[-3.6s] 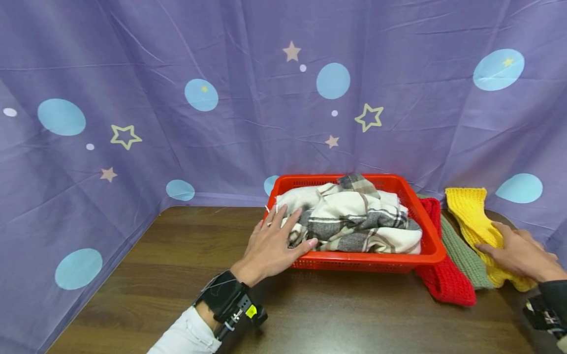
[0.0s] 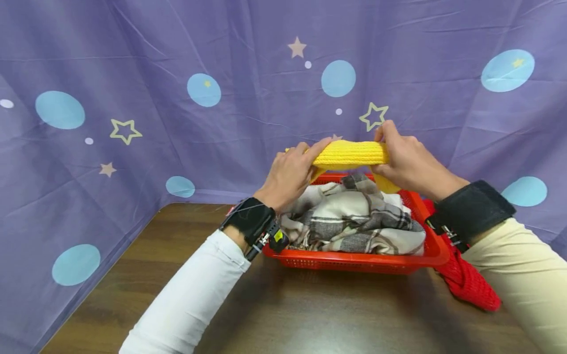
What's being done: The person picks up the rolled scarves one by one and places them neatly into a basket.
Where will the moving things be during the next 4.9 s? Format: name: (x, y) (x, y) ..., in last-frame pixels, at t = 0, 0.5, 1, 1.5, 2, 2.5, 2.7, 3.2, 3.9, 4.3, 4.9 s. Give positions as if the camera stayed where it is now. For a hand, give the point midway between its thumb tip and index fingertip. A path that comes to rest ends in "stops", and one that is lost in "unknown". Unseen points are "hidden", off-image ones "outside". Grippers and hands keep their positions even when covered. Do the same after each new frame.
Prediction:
yellow knitted scarf: (352, 153) (348, 165) (345, 177) stops
left hand: (322, 154) (314, 161) (314, 175) (316, 193) (313, 184) (306, 211) (307, 215) unknown
right hand: (369, 155) (365, 166) (365, 180) (358, 185) (364, 181) (386, 208) (386, 217) (386, 222) stops

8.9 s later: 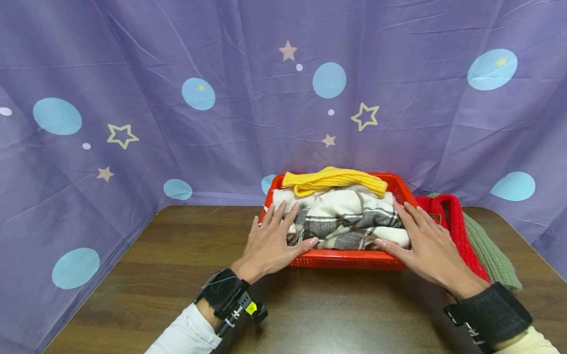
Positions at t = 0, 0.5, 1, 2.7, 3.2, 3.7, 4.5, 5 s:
green knitted scarf: (485, 247) (485, 247) (485, 247) hidden (498, 185) (422, 156) (344, 175) (340, 191)

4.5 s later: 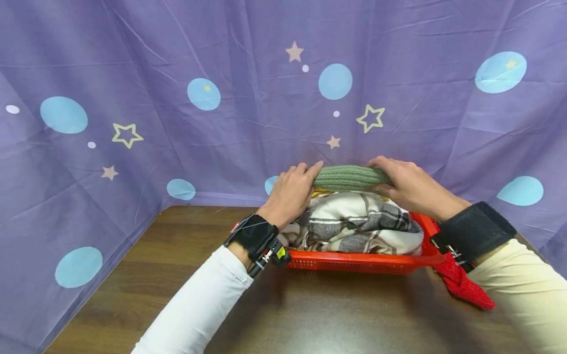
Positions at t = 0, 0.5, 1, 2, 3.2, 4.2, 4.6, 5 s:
green knitted scarf: (349, 177) (344, 193) (347, 194) (351, 191) stops
left hand: (311, 172) (308, 195) (306, 201) unknown
right hand: (363, 179) (367, 196) (371, 197) (390, 217) (387, 221) stops

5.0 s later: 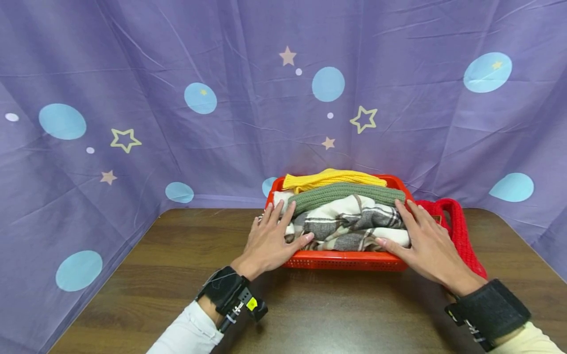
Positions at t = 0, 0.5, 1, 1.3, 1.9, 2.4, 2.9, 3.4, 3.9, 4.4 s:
red knitted scarf: (462, 239) (462, 239) (462, 239) (462, 239) (462, 239) (462, 239) (462, 239) (462, 239) (445, 240) hidden

